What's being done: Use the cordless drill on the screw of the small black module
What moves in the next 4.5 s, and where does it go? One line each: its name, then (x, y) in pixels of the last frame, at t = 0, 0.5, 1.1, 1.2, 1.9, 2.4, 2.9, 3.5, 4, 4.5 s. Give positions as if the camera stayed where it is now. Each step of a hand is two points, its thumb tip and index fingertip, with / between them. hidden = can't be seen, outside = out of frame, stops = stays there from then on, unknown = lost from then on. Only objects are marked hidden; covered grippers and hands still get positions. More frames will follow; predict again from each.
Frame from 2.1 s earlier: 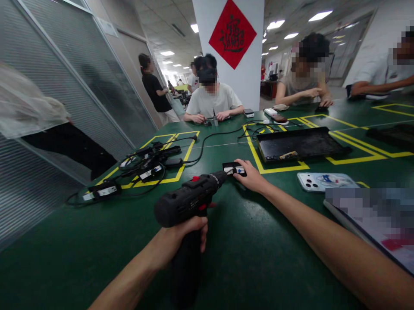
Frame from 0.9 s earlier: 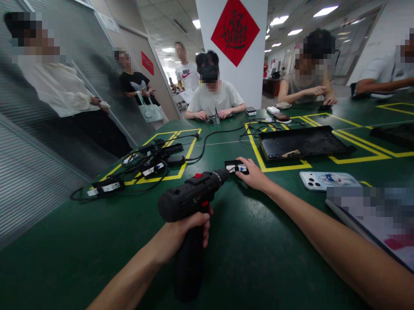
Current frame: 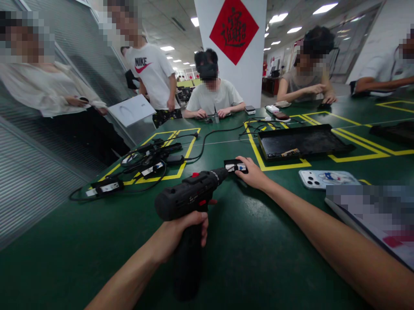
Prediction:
left hand: (207, 212)/(214, 200) (207, 212)/(215, 206) (207, 213)/(212, 211) (206, 213)/(211, 211) (205, 214)/(211, 211) (206, 214)/(211, 213) (206, 214)/(210, 212) (207, 212)/(214, 204) (208, 213)/(215, 202) (209, 213)/(215, 206)

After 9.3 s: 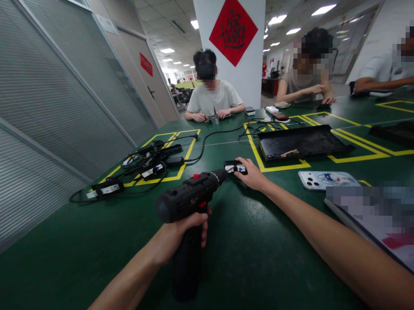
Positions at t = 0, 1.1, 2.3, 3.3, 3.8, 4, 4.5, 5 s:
left hand: (207, 214)/(212, 212) (206, 214)/(214, 204) (206, 213)/(213, 209) (207, 212)/(213, 201) (206, 213)/(212, 211) (205, 212)/(213, 203) (206, 212)/(212, 206) (206, 213)/(211, 212)

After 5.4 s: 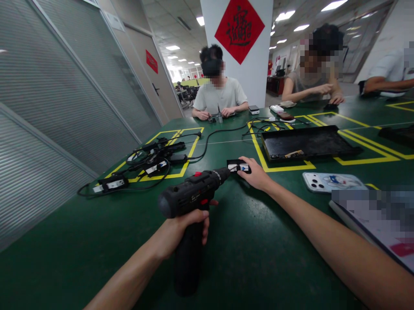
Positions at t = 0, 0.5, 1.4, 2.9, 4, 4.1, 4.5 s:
left hand: (208, 211)/(215, 200) (207, 211)/(214, 209) (206, 209)/(216, 202) (203, 213)/(205, 218) (205, 212)/(207, 209) stops

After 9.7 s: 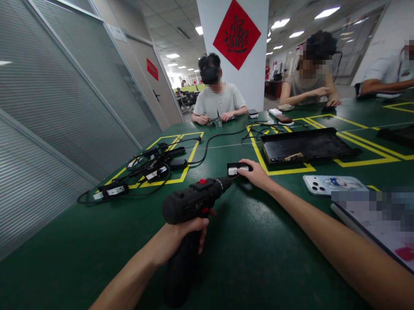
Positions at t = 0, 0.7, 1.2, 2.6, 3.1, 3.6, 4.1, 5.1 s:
left hand: (209, 218)/(214, 211) (209, 219)/(214, 210) (211, 220)/(212, 222) (212, 220)/(213, 222) (212, 219)/(215, 214) (213, 218)/(215, 219) (213, 218)/(216, 216) (212, 217)/(216, 211)

